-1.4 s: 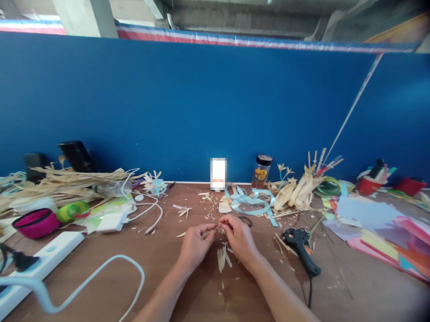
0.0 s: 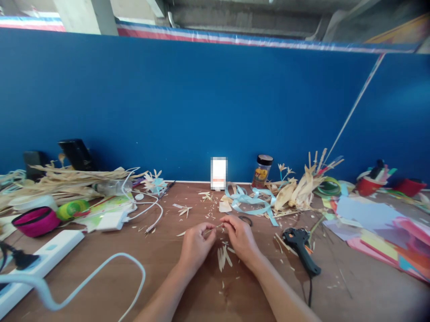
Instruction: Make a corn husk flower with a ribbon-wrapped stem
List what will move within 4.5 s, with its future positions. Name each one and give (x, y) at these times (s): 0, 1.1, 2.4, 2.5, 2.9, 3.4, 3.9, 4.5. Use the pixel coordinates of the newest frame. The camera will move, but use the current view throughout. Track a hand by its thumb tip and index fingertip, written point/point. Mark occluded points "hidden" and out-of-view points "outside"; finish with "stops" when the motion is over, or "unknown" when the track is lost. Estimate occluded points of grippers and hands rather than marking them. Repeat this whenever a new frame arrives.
right hand: (228, 223)/(220, 221) (222, 227)/(216, 229) (223, 228)/(220, 230) stops

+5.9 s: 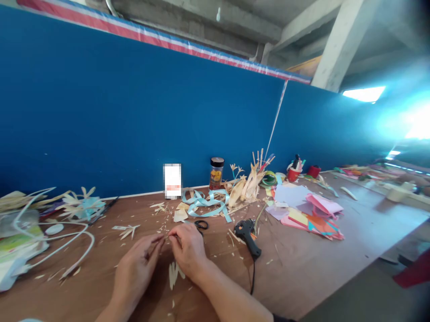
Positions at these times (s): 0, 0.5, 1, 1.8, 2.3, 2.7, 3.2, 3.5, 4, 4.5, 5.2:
small corn husk piece: (166, 236) (166, 237) (166, 240) (167, 237) (166, 240) (166, 242) (165, 241) (164, 242) (165, 250) (169, 239) (168, 240)
right hand: (174, 237)/(170, 238) (172, 238)/(168, 237) (173, 239)/(169, 238) (173, 239)/(170, 238) (173, 240)/(169, 239) (172, 241)/(166, 241) (170, 242)/(162, 241) (173, 242)/(163, 244) (169, 243)/(165, 239) (171, 240)/(169, 241) (173, 239)/(169, 238)

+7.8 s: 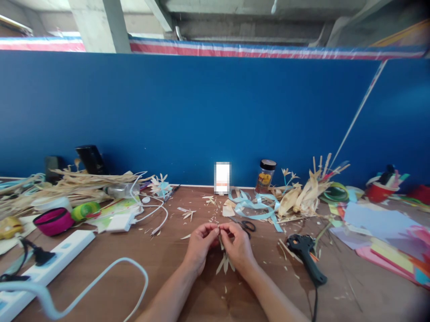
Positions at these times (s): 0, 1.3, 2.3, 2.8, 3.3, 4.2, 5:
left hand: (219, 229)/(218, 227) (216, 229)/(218, 224) (219, 233)/(222, 234) (217, 234)/(221, 235) (219, 234)/(222, 236) (218, 229)/(221, 229) (218, 230)/(223, 230)
right hand: (225, 231)/(219, 228) (224, 233)/(217, 230) (224, 229)/(223, 234) (221, 231)/(221, 236) (222, 230)/(223, 237) (225, 228)/(219, 226) (225, 229)/(219, 229)

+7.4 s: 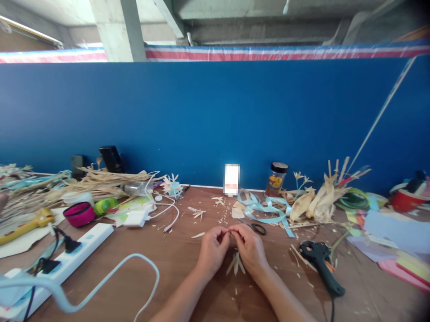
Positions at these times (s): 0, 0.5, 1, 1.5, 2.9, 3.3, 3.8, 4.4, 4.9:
right hand: (236, 231)/(229, 231) (236, 231)/(229, 230) (236, 231)/(229, 230) (234, 230)/(232, 238) (236, 227)/(234, 232) (239, 225)/(240, 235) (243, 223)/(242, 232) (241, 224)/(240, 230) (234, 227)/(232, 229)

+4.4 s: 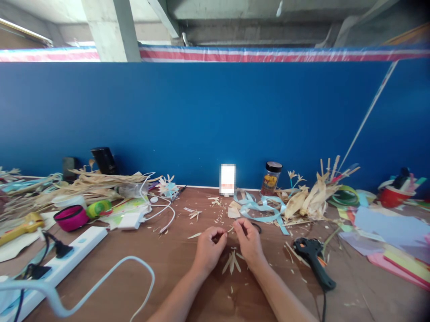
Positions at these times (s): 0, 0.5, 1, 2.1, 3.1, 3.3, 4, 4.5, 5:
left hand: (227, 233)/(229, 236) (225, 230)/(228, 231) (223, 228)/(225, 224) (225, 230)/(227, 234) (227, 232)/(224, 236) (226, 231)/(225, 236) (218, 222)/(220, 226) (227, 232)/(227, 232) (226, 232)/(227, 235)
right hand: (236, 223)/(235, 229) (229, 226)/(228, 228) (231, 225)/(230, 231) (227, 230)/(230, 234) (227, 231)/(228, 235) (226, 231)/(228, 236) (231, 225)/(231, 230) (228, 229)/(229, 234) (228, 231)/(229, 235)

